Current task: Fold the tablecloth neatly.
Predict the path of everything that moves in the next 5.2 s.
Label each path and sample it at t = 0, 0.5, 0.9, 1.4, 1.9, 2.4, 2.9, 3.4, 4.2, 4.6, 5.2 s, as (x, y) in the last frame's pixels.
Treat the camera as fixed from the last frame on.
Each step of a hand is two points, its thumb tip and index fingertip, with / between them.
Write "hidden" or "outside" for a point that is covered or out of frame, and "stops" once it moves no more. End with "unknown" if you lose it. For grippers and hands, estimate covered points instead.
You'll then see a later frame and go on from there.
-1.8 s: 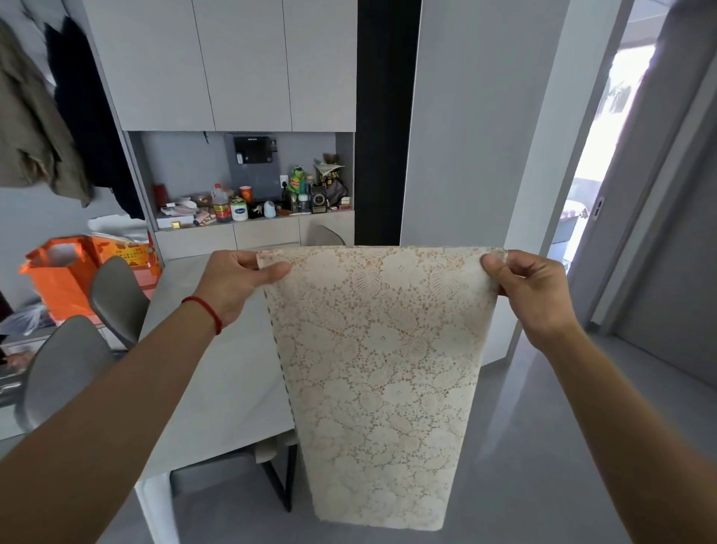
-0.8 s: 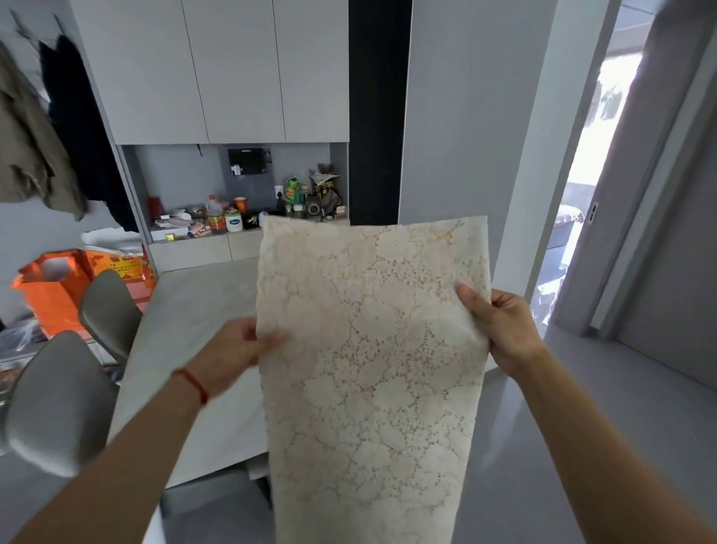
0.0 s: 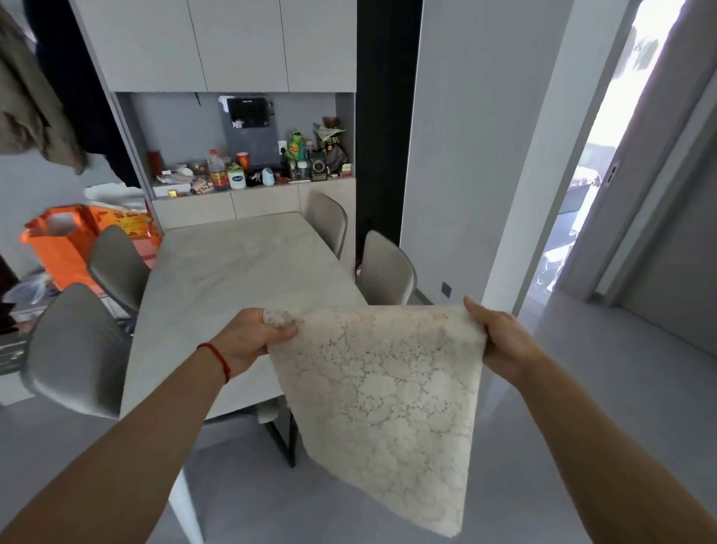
cream lace tablecloth: (387, 404) (361, 387) (340, 395) (349, 378) (347, 337) (326, 344) (342, 303) (347, 341) (349, 311) (359, 308) (380, 327)
left hand: (298, 332)/(299, 327) (283, 304)/(297, 305) (279, 308)/(288, 307) (276, 303)/(271, 300) (251, 282)/(254, 261) (256, 245)/(263, 233) (247, 224)/(249, 225) (257, 258)/(260, 246) (253, 239)/(249, 232) (245, 192)/(246, 190) (292, 306)/(296, 292)
right hand: (464, 298)/(447, 309) (454, 321)/(441, 328) (440, 335)/(436, 345) (441, 314)/(450, 299) (438, 289)/(434, 271) (427, 311)/(420, 303) (446, 227)/(441, 219) (451, 253)/(446, 247) (457, 233)/(459, 236) (485, 179)/(482, 189) (454, 241)/(444, 252)

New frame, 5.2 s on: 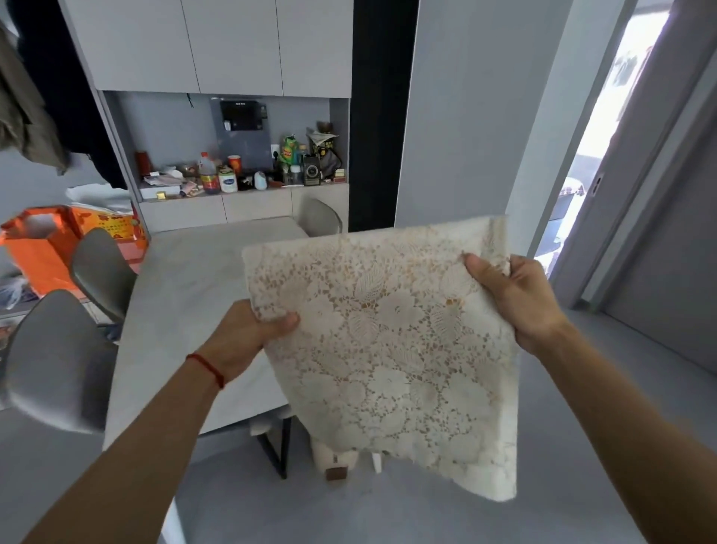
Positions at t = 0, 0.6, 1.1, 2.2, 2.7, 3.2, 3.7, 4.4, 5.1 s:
cream lace tablecloth: (392, 342) (382, 404) (375, 400) (363, 295) (371, 279) (364, 362) (355, 411) (338, 428) (357, 416)
left hand: (302, 321)/(302, 304) (305, 375)/(314, 363) (297, 354)/(302, 346) (272, 263)/(284, 245) (263, 253)/(268, 250) (354, 331)/(361, 322) (342, 380)/(340, 364) (303, 407)/(315, 382) (294, 387)/(290, 384)
right hand: (469, 255)/(458, 265) (467, 317)/(450, 325) (466, 350)/(452, 355) (462, 260)/(453, 256) (471, 200)/(462, 195) (442, 318)/(431, 314) (406, 353)/(391, 347) (376, 409)/(369, 381) (417, 347)/(382, 366)

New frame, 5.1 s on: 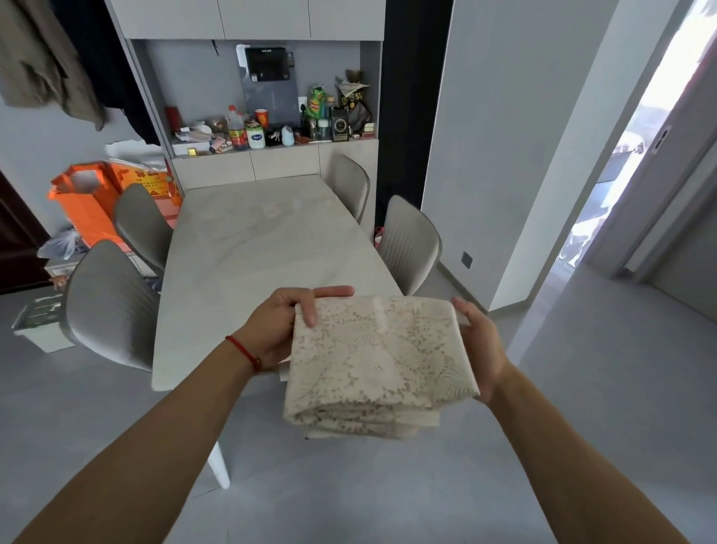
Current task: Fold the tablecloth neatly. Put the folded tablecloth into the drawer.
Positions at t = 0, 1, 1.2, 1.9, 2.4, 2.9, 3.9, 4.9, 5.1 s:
cream lace tablecloth: (378, 361) (343, 375) (332, 380) (258, 447) outside hidden hidden hidden hidden
left hand: (318, 331)/(314, 327) (310, 373)/(301, 344) (292, 373)/(301, 369) (182, 464)/(206, 461) outside unknown
right hand: (442, 299)/(405, 317) (371, 394)/(377, 349) (357, 393)/(369, 352) (299, 383)/(291, 382) outside unknown

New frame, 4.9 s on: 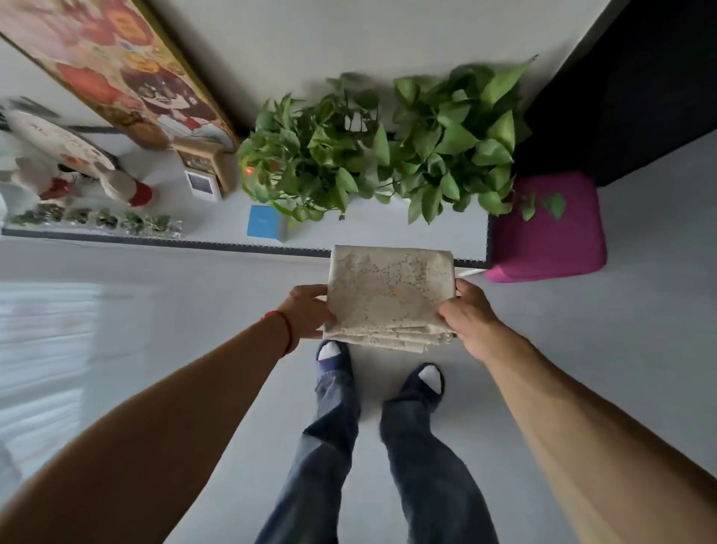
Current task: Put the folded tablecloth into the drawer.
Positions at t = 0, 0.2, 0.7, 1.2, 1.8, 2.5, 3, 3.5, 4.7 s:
cream lace tablecloth: (391, 296) (393, 246) (393, 239) (393, 239) (393, 239) (393, 239) (393, 239) (391, 238) (390, 282)
left hand: (331, 324)/(341, 295) (349, 271)/(351, 249) (331, 279)/(342, 283) (338, 246)/(361, 246) (340, 269)/(347, 266) (314, 286)/(320, 285) (366, 296)/(363, 300) (354, 233)/(348, 219) (357, 280)/(359, 265)
right hand: (447, 315)/(429, 292) (432, 261)/(427, 246) (435, 294)/(426, 298) (443, 271)/(427, 261) (440, 272)/(430, 264) (417, 312)/(411, 310) (403, 298)/(402, 303) (418, 235)/(431, 225) (417, 276)/(416, 272)

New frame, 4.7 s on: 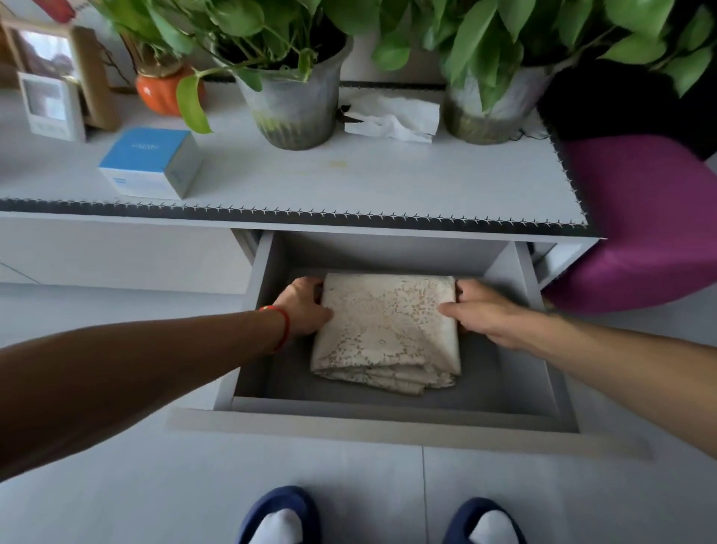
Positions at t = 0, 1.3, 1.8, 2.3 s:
white cabinet drawer: (398, 359) (409, 284) (402, 267) (399, 266)
left hand: (326, 314)/(331, 290) (355, 271)/(361, 200) (356, 244)/(359, 197) (363, 243)/(367, 189)
right hand: (438, 307)/(435, 301) (431, 289)/(448, 201) (441, 253)/(447, 200) (440, 244)/(442, 207)

